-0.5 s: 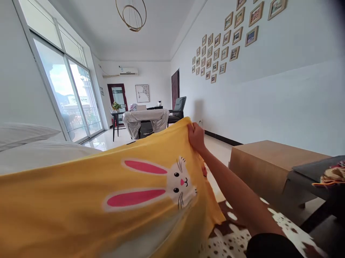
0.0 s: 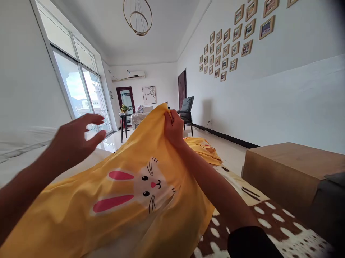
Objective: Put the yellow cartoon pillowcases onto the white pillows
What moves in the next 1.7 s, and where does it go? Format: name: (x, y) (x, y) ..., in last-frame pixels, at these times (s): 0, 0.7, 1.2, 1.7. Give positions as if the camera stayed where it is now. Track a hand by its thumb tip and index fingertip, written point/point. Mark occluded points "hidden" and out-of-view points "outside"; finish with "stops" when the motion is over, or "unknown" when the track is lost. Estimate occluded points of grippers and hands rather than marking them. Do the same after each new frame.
yellow bunny pillowcase: (137, 197) (151, 189) (146, 186) (149, 185)
white pillow: (127, 240) (145, 231) (139, 224) (145, 219)
right hand: (168, 112)/(167, 118) (204, 193)/(195, 185) (199, 185)/(194, 185) unknown

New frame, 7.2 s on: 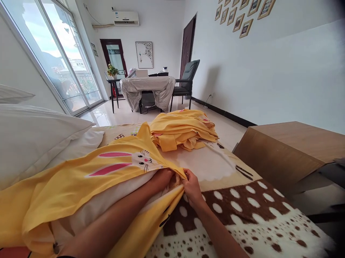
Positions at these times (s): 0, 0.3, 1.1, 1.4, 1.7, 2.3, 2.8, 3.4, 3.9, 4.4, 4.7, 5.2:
yellow bunny pillowcase: (97, 183) (98, 185) (103, 188) (104, 187) (104, 188) (103, 188) (103, 188) (105, 188) (104, 188) (106, 187) stops
white pillow: (100, 202) (99, 205) (105, 207) (105, 207) (106, 206) (104, 206) (105, 206) (107, 207) (107, 206) stops
right hand: (181, 177)/(179, 173) (176, 177)/(178, 171) (184, 182)/(182, 177) (185, 181)/(183, 179) (179, 175)/(180, 173) (177, 174)/(180, 173) (179, 175)/(180, 171) (179, 177)/(180, 173) (176, 172)/(178, 171) stops

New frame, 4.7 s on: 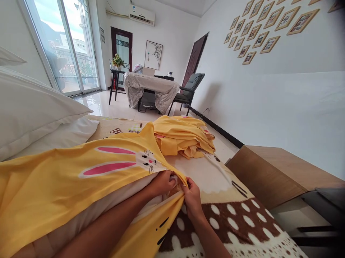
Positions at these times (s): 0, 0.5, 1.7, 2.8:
yellow bunny pillowcase: (97, 186) (99, 184) (96, 188) (97, 177)
white pillow: (97, 209) (98, 208) (98, 210) (101, 200)
left hand: (174, 181)/(182, 177) (176, 183)/(183, 183) (179, 181)/(179, 183) unknown
right hand: (179, 180)/(179, 179) (180, 181)/(180, 179) (181, 183)/(178, 183) (189, 185)/(190, 186)

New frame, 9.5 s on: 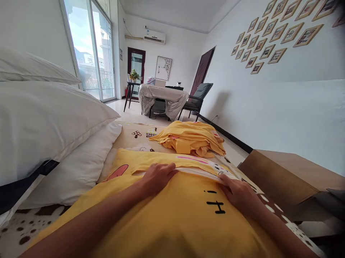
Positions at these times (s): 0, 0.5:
yellow bunny pillowcase: (175, 201) (175, 193)
left hand: (176, 171)/(170, 176) (163, 176)/(163, 171)
right hand: (219, 181)/(220, 183) (225, 182)/(221, 172)

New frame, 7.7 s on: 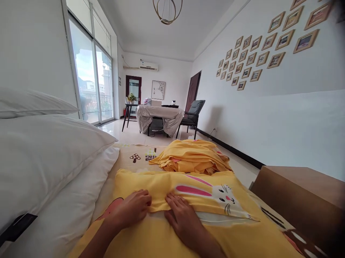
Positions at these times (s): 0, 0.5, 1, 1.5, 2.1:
yellow bunny pillowcase: (175, 219) (166, 224) (163, 229) stops
left hand: (145, 211)/(149, 213) (142, 210)/(144, 212) (127, 208)/(127, 213) (126, 209)/(129, 212) (124, 206)/(126, 212)
right hand: (167, 211)/(163, 198) (172, 204)/(168, 207) (141, 221)/(139, 229) (129, 212)/(131, 219) (131, 210)/(129, 215)

